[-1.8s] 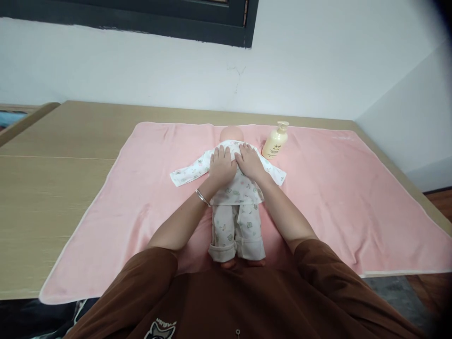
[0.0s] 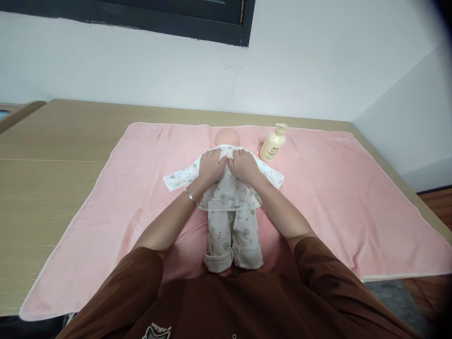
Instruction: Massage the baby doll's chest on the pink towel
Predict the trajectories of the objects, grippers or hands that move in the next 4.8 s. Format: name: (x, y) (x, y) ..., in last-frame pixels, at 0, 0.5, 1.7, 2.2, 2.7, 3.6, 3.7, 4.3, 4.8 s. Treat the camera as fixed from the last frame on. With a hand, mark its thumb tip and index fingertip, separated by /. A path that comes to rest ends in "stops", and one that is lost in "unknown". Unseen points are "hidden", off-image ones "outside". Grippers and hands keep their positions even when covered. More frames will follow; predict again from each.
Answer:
left hand: (224, 157)/(221, 150) (226, 164)/(224, 152) (229, 165)/(223, 153) (222, 158)/(222, 151) (221, 159)/(222, 153) (224, 159)/(219, 150) (224, 158)/(219, 150) (226, 165)/(226, 157) (224, 161)/(219, 151)
right hand: (229, 157)/(233, 155) (231, 158)/(233, 150) (231, 157)/(236, 146) (231, 162)/(230, 151) (230, 164)/(232, 153) (230, 158)/(236, 147) (230, 159)/(236, 147) (231, 163)/(234, 152) (230, 157)/(234, 147)

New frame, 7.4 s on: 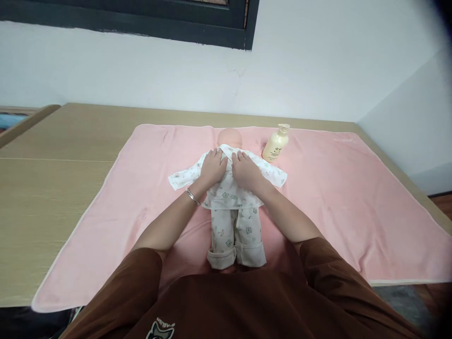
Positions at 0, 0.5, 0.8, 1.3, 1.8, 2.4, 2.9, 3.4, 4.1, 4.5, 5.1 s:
left hand: (225, 157)/(223, 151) (231, 164)/(225, 153) (226, 157)/(223, 150) (226, 160)/(224, 152) (225, 159)/(225, 155) (225, 156)/(224, 154) (230, 163)/(223, 152) (224, 158)/(224, 154) (226, 158)/(227, 151) (207, 147)/(210, 140) (215, 146)/(220, 142)
right hand: (235, 165)/(233, 153) (237, 157)/(236, 151) (233, 159)/(237, 148) (232, 158)/(237, 148) (232, 165)/(233, 154) (234, 158)/(233, 154) (233, 156)/(238, 145) (234, 162)/(235, 153) (234, 156)/(238, 146) (224, 164)/(224, 150) (223, 168)/(220, 155)

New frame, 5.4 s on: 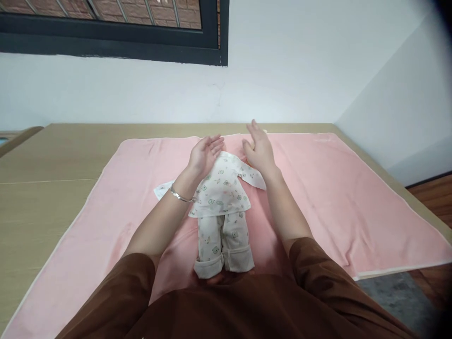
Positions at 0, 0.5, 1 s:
left hand: (208, 134)/(223, 136) (237, 121)/(251, 128) (224, 136)/(234, 139)
right hand: (244, 141)/(243, 125) (256, 143)/(256, 129) (255, 134)/(253, 130)

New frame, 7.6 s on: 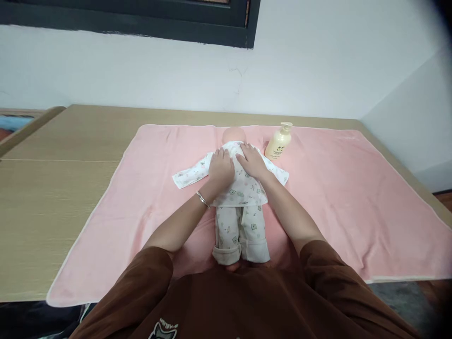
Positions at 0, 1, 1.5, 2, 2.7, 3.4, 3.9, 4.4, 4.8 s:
right hand: (237, 154)/(238, 144) (235, 160)/(237, 151) (235, 157)/(241, 148) (234, 155)/(243, 147) (236, 158)/(237, 152) (238, 157)/(240, 153) (236, 155)/(241, 146) (236, 154)/(240, 150) (236, 160)/(237, 157)

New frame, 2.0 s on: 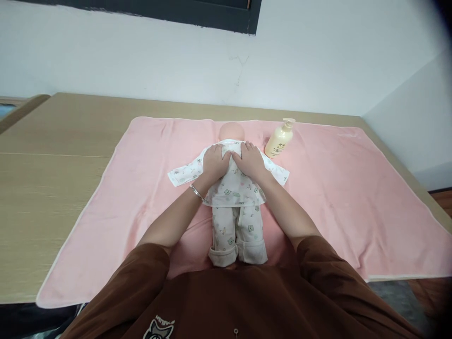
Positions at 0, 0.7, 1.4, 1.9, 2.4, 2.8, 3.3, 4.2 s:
left hand: (227, 151)/(224, 148) (229, 158)/(227, 151) (230, 158)/(229, 154) (227, 153)/(226, 150) (229, 155)/(225, 148) (228, 153)/(226, 152) (227, 153)/(226, 154) (218, 148)/(221, 145)
right hand: (233, 153)/(242, 144) (235, 156)/(236, 149) (237, 155)/(239, 151) (235, 152)/(241, 144) (235, 152)/(239, 147) (235, 158)/(236, 155) (235, 158)/(240, 148) (233, 152)/(233, 142)

